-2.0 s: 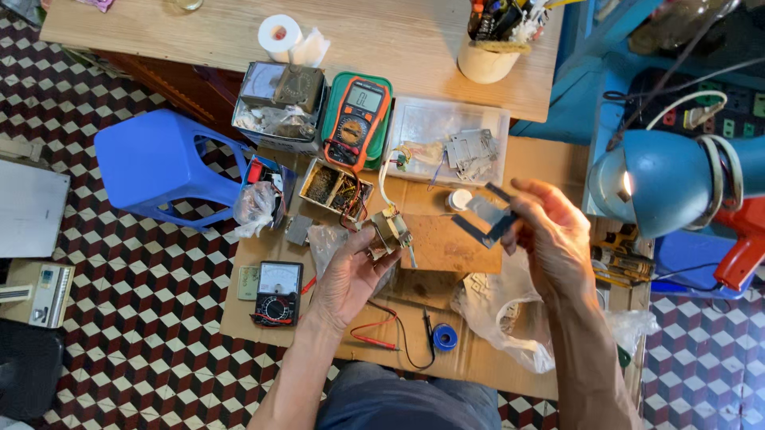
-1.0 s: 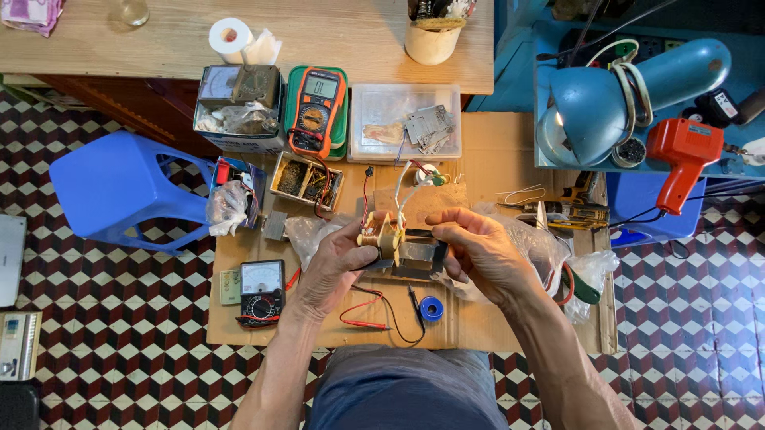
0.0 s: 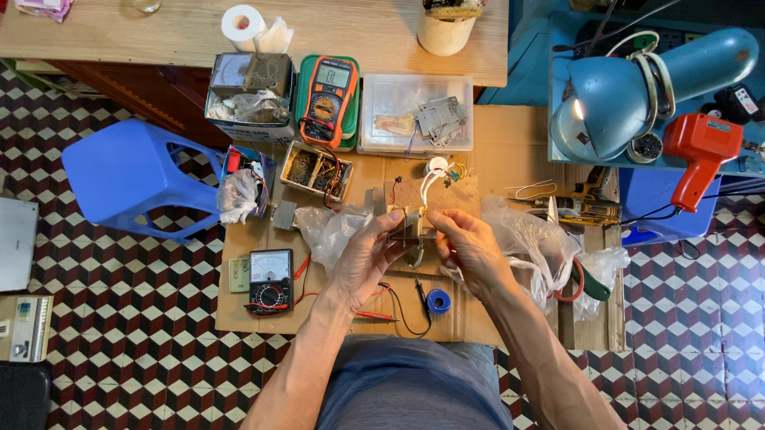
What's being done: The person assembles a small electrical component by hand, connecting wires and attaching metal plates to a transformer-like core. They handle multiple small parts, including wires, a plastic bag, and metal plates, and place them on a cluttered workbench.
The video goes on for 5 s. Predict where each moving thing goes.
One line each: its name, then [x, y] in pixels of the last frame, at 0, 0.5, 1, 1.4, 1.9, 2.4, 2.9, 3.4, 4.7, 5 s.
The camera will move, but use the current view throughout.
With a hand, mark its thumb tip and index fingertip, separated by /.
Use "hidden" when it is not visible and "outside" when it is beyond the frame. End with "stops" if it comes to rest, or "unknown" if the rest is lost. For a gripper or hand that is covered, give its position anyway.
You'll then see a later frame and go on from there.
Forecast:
small transformer with copper coil and wires: [408, 229] [416, 230] [412, 211] [419, 206] [438, 200] [424, 200] [424, 199] [439, 200] [446, 198] [450, 200]
left hand: [394, 217]/[407, 215] [405, 214]/[420, 216] [409, 215]/[405, 199] [420, 214]/[411, 193] [441, 201]/[435, 189] [412, 182]/[418, 184] [419, 195]/[423, 186] [442, 220]/[437, 187] [439, 224]/[437, 169] [447, 226]/[444, 173]
right hand: [436, 214]/[430, 219] [447, 222]/[428, 212] [450, 222]/[439, 212] [430, 225]/[433, 201] [453, 212]/[458, 185] [479, 185]/[458, 192] [457, 235]/[452, 226] [470, 213]/[468, 208] [476, 217]/[472, 194] [494, 204]/[491, 198]

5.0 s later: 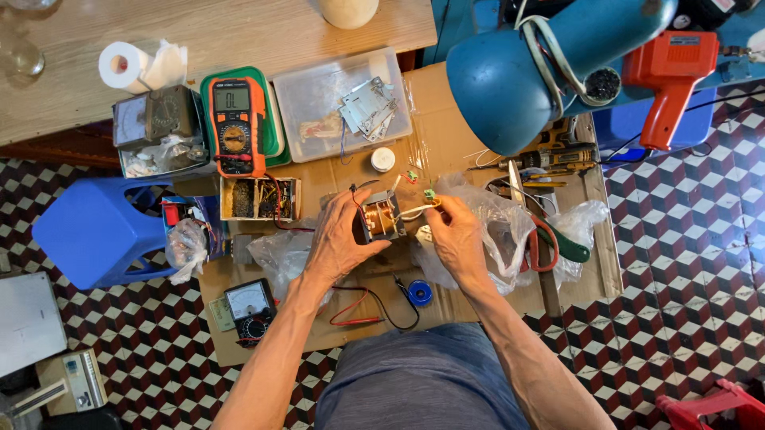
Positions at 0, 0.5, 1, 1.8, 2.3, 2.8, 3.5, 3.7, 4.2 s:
small transformer with copper coil and wires: [380, 219] [379, 218] [368, 216] [364, 222] [367, 219] [367, 218] [373, 223] stops
E-shaped metal plate: hidden hidden [440, 202] [418, 223] [409, 224] stops
left hand: [385, 247]/[365, 192] [381, 239]/[373, 202] [378, 238]/[363, 202] [372, 246]/[363, 203] [379, 240]/[368, 205] [377, 238]/[368, 201] [380, 245]/[375, 204] stops
right hand: [427, 212]/[426, 203] [404, 214]/[401, 217] [469, 206]/[458, 207] [439, 229]/[436, 196] [427, 226]/[422, 194] [426, 221]/[421, 193] [432, 222]/[421, 188] stops

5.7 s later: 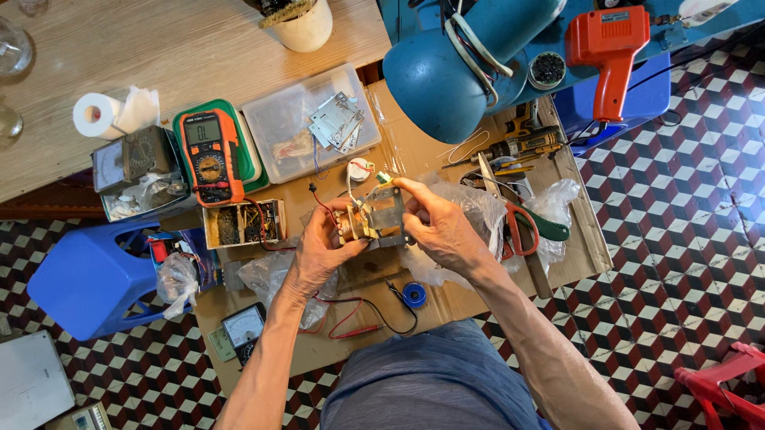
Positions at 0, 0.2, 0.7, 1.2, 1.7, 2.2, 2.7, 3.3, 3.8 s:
left hand: [364, 244]/[352, 206] [362, 246]/[352, 205] [362, 245]/[354, 204] [362, 245]/[351, 208] [367, 233]/[348, 195] [359, 239]/[321, 194] [348, 246]/[318, 207] [338, 233]/[333, 219] [297, 184]/[289, 174]
right hand: [408, 219]/[399, 183] [409, 216]/[400, 183] [408, 217]/[397, 184] [400, 217]/[394, 179] [393, 205]/[386, 179] [387, 212]/[387, 182] [383, 217]/[381, 193] [382, 217]/[380, 195] [409, 226]/[410, 208]

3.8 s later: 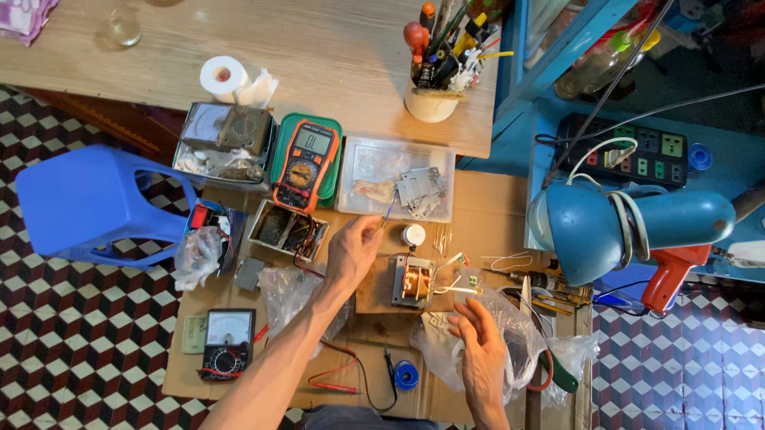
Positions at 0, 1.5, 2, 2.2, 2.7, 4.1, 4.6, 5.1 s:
stack of thin metal plates: [418, 186] [391, 160] [402, 322] [401, 369] [379, 371] [438, 373] [431, 380] [359, 320]
E-shaped metal plate: hidden hidden hidden hidden hidden [373, 286] [367, 295] [297, 307]
left hand: [381, 232]/[377, 218] [375, 159]/[365, 153] [378, 361]/[371, 345] [381, 394]/[381, 370] [366, 376]/[372, 374] [358, 285]/[359, 278] [353, 296]/[358, 287] [285, 308]/[283, 294]
right hand: [465, 321]/[469, 302] [539, 333]/[536, 313] [436, 338]/[422, 319] [424, 375]/[410, 358] [402, 390]/[394, 372] [452, 382]/[448, 366] [447, 381]/[442, 360] [367, 320]/[372, 301]

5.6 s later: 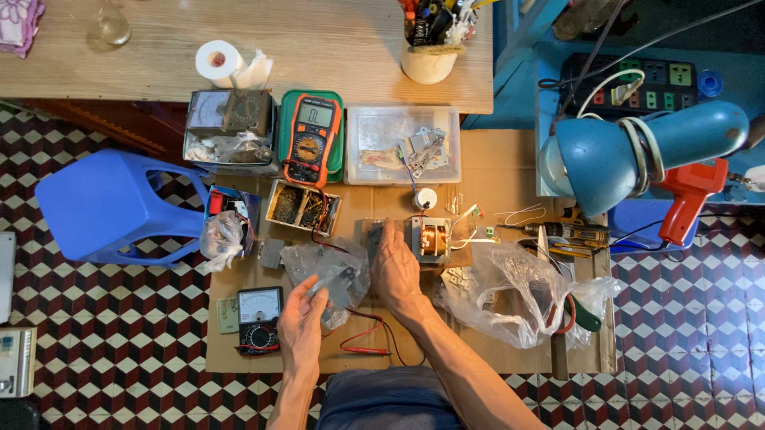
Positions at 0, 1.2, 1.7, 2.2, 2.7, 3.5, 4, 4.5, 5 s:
stack of thin metal plates: [375, 246] [409, 295] [410, 294] hidden hidden hidden hidden hidden hidden
E-shaped metal plate: [335, 287] [368, 344] [367, 347] [353, 327] [385, 293] [379, 295] [386, 272] [387, 275] [402, 276]
E-shaped metal plate: hidden hidden hidden [379, 279] [393, 242] stops
E-shaped metal plate: hidden hidden hidden [448, 302] [484, 279] [471, 242] [461, 242] [453, 242] hidden
left hand: [322, 295]/[317, 282] [401, 307]/[396, 311] [397, 304]/[396, 315] [366, 287]/[367, 302] [388, 249]/[376, 261] [377, 256]/[378, 255] [369, 245]/[372, 240] [373, 245]/[378, 242] [386, 244]/[393, 241]
right hand: [383, 257]/[390, 224] [431, 288]/[429, 293] [430, 291]/[428, 295] [462, 303]/[457, 304] [501, 285]/[493, 284] [484, 252]/[483, 246] [473, 249]/[471, 242] [467, 247]/[462, 242] [450, 277]/[437, 278]

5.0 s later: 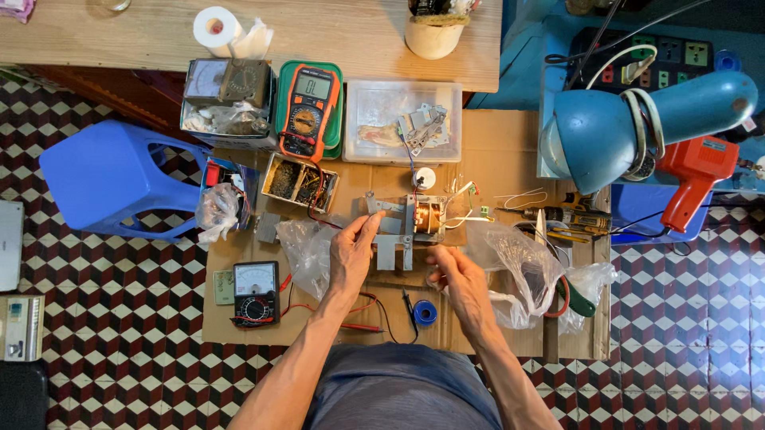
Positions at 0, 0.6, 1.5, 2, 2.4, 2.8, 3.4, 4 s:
E-shaped metal plate: [392, 251] [409, 279] [402, 307] [369, 273] [390, 218] [392, 219] [396, 217] [398, 215]
left hand: [377, 217]/[385, 216] [379, 227]/[375, 231] [387, 278]/[395, 285] [359, 273]/[362, 270] [375, 219]/[378, 217] [382, 220]/[384, 217] [386, 220]/[387, 220] [388, 217]/[390, 216]
right hand: [441, 253]/[428, 255] [434, 269]/[423, 274] [421, 276]/[417, 281] [464, 267]/[461, 278] [464, 256]/[455, 246] [458, 248]/[458, 257] [456, 248]/[449, 239] [452, 242]/[451, 252]

